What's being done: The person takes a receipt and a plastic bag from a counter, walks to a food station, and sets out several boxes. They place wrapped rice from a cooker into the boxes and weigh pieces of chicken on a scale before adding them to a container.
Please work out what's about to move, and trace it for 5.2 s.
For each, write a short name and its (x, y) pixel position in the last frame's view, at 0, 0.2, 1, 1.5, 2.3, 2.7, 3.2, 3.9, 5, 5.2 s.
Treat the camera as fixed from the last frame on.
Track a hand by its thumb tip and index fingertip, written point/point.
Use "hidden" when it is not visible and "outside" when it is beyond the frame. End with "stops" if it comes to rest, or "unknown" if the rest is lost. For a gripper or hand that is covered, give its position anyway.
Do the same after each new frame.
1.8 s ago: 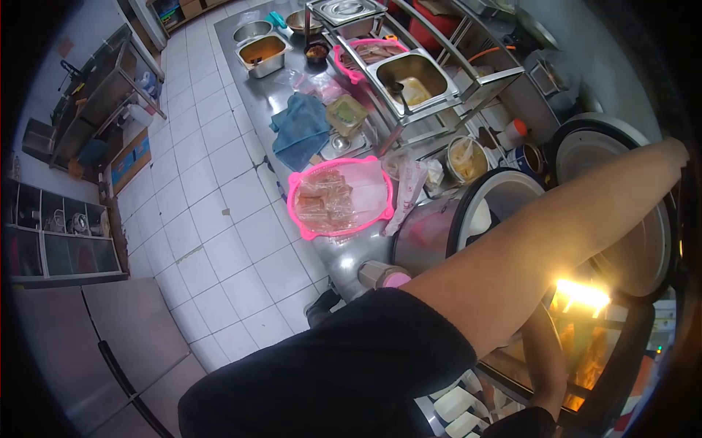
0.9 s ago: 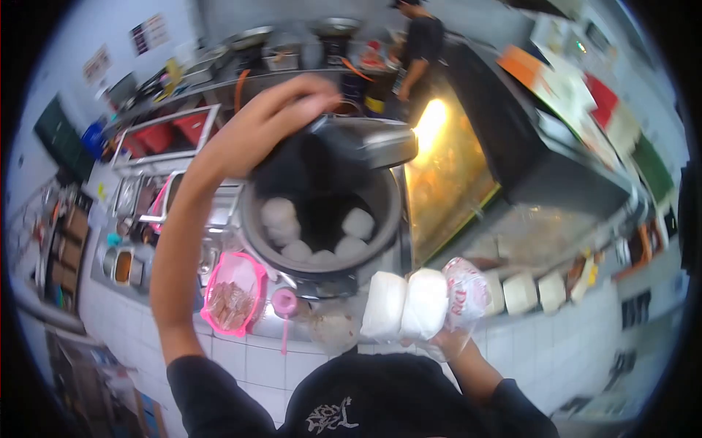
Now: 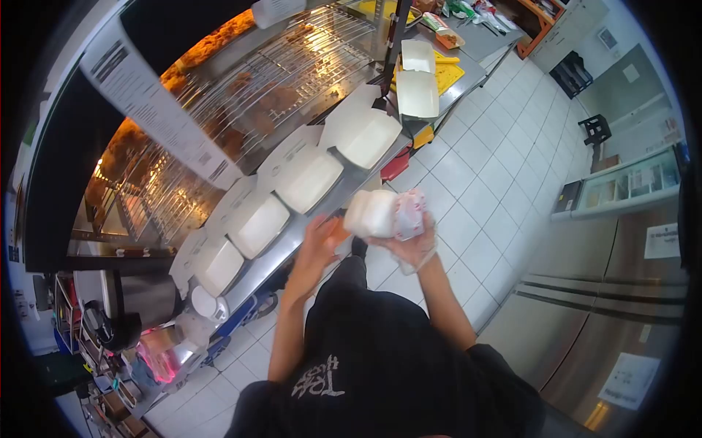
white wrapped rice portion: (359, 212) (368, 188) (364, 140) stops
white wrapped rice portion: (381, 214) (393, 196) (402, 129) (405, 102) stops
rice portion in red-printed wrapper: (409, 215) (419, 193) (412, 100) (435, 43) (422, 68) stops
open white takeaway box: (417, 93) (417, 93) (422, 77) (419, 85) (415, 83) (410, 86) stops
open white takeaway box: (417, 57) (417, 57) (417, 57) (417, 57) (423, 56) (432, 55) stops
left hand: (330, 235)/(327, 218) (368, 178)/(366, 175) (406, 95)/(394, 92) (394, 86)/(387, 86) (400, 72)/(392, 77) (404, 91)/(389, 91) (389, 112)/(396, 127) (369, 311)/(379, 320) (344, 294)/(355, 298) (302, 261)/(313, 265)
right hand: (432, 211)/(395, 191) (437, 184)/(408, 173) (414, 89)/(405, 94) (432, 38)/(427, 38) (420, 59)/(426, 45) (437, 39)/(437, 31) (441, 42)/(442, 42) (369, 45)/(374, 35) (342, 170)/(335, 163) (344, 170)/(335, 164)

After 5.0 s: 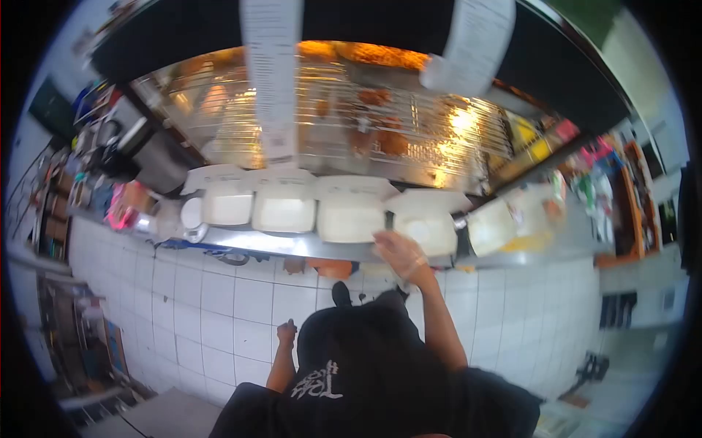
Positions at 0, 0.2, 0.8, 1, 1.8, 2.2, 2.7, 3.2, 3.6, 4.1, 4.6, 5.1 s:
metal tray of fried chicken pieces: (509, 100) (509, 100) (509, 100) (509, 100) (517, 133) (509, 165) (524, 307) (557, 285) (569, 251) (577, 223) stops
left hand: (291, 315)/(296, 327) (287, 267)/(291, 277) (380, 151)/(375, 137) (395, 177)/(395, 158) (476, 114)/(506, 127) (468, 150)/(496, 159) (493, 312)/(500, 318) (545, 273)/(546, 287) (557, 248)/(557, 255) (541, 253)/(540, 270) (294, 274)/(289, 275) (184, 229)/(187, 236)
right hand: (378, 245)/(379, 233) (379, 246)/(378, 235) (415, 211)/(414, 201) (510, 145)/(522, 134) (566, 174)/(571, 170) (560, 223)/(560, 213) (533, 365)/(537, 355) (554, 325)/(555, 322) (573, 281)/(574, 280) (585, 247)/(585, 248) (545, 216)/(543, 208) (337, 212)/(334, 207)

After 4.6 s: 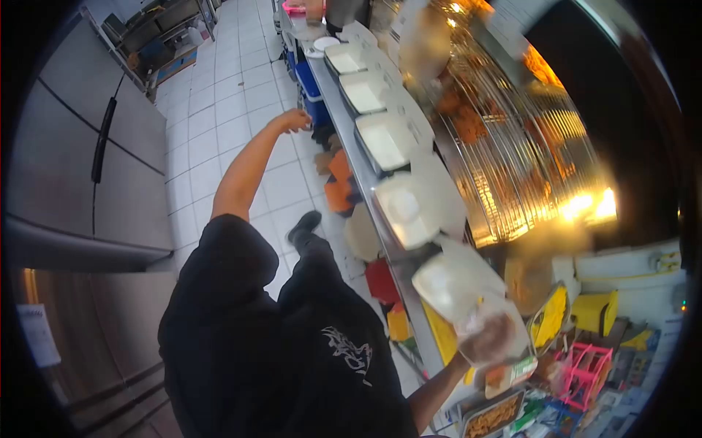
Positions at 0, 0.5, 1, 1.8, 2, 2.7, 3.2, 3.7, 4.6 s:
clear plastic bowl: (306, 24) (306, 24) (311, 20) (243, 76) (234, 132) (300, 136) (422, 352) (459, 401) (471, 396)
white digital kitchen scale: (321, 47) (321, 47) (321, 47) (315, 43) (308, 36) (381, 235) (451, 404) (478, 397) (472, 406)
left hand: (311, 117)/(309, 119) (308, 44)/(303, 50) (303, 30)/(305, 36) (231, 88)/(233, 93) (221, 142)/(224, 147) (291, 119)/(296, 127) (409, 331)/(411, 330) (447, 393)/(448, 385) (465, 393)/(464, 387)
right hand: (496, 321)/(504, 314) (376, 89)/(380, 89) (302, 117)/(307, 119) (319, 46)/(321, 34) (310, 42)/(314, 27) (363, 251)/(414, 211) (441, 411)/(464, 385) (465, 399)/(480, 393) (478, 406)/(478, 401)

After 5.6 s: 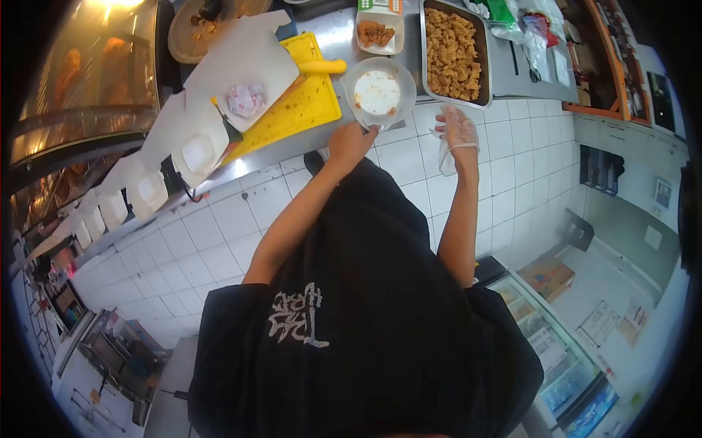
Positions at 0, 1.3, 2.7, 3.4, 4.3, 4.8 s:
clear plastic bowl: (378, 92) (394, 47) (418, 96) (418, 96) (418, 96) (424, 65)
white digital kitchen scale: (377, 99) (392, 94) (442, 182) (448, 180) (404, 186) (374, 136)
left hand: (379, 126)/(361, 135) (405, 106)/(363, 79) (398, 203)/(423, 138) (426, 201)/(433, 144) (366, 204)/(400, 148) (400, 132)/(348, 118)
right hand: (450, 103)/(441, 108) (434, 29)/(430, 26) (440, 150)/(414, 133) (436, 149)/(427, 139) (405, 126)/(397, 110) (442, 94)/(442, 90)

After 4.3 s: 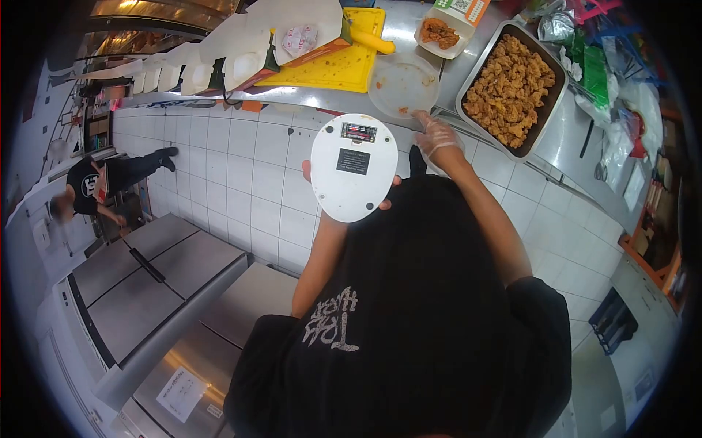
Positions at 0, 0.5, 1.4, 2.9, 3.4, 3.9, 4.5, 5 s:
clear plastic bowl: (404, 84) (432, 60) (408, 86) stops
white digital kitchen scale: (353, 166) (378, 120) (406, 97) stops
handful of fried chicken pieces: hidden hidden hidden hidden hidden hidden (537, 99) (477, 63)
left hand: (298, 156)/(367, 129) (397, 125)/(360, 91) (400, 149)/(392, 122) (404, 154)/(397, 129) (404, 158)/(396, 131) (352, 182)/(360, 183) (340, 188)/(349, 188) (303, 192)/(311, 193)
right hand: (417, 128)/(419, 111) (451, 104)/(452, 99) (432, 122)/(426, 109) (493, 117)/(497, 70) (492, 117)/(497, 80) (502, 108)/(498, 81) (533, 87)/(541, 73) (483, 52)/(490, 44)

